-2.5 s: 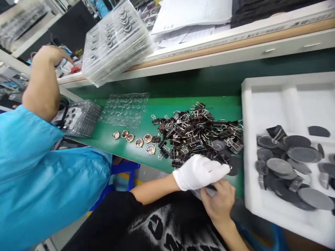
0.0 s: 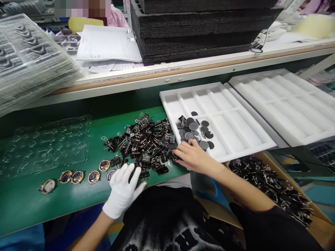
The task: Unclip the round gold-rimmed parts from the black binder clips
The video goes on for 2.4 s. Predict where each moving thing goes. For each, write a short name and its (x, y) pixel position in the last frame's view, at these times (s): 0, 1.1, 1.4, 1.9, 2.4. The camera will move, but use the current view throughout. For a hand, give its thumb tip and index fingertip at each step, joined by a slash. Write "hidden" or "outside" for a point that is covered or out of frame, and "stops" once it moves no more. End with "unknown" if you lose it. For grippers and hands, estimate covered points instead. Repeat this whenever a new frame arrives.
black binder clip: hidden (147, 155) (128, 154) hidden hidden
gray round disc: (172, 146) (141, 158) (195, 127) (192, 128) hidden
left hand: (143, 178)/(139, 169) (149, 160)/(142, 159) (136, 153)/(130, 151) (141, 141)/(134, 129) (118, 188)/(110, 173)
right hand: (177, 155)/(176, 152) (148, 158)/(149, 153) (190, 126)/(192, 121) (188, 134)/(192, 130) (183, 139)/(185, 134)

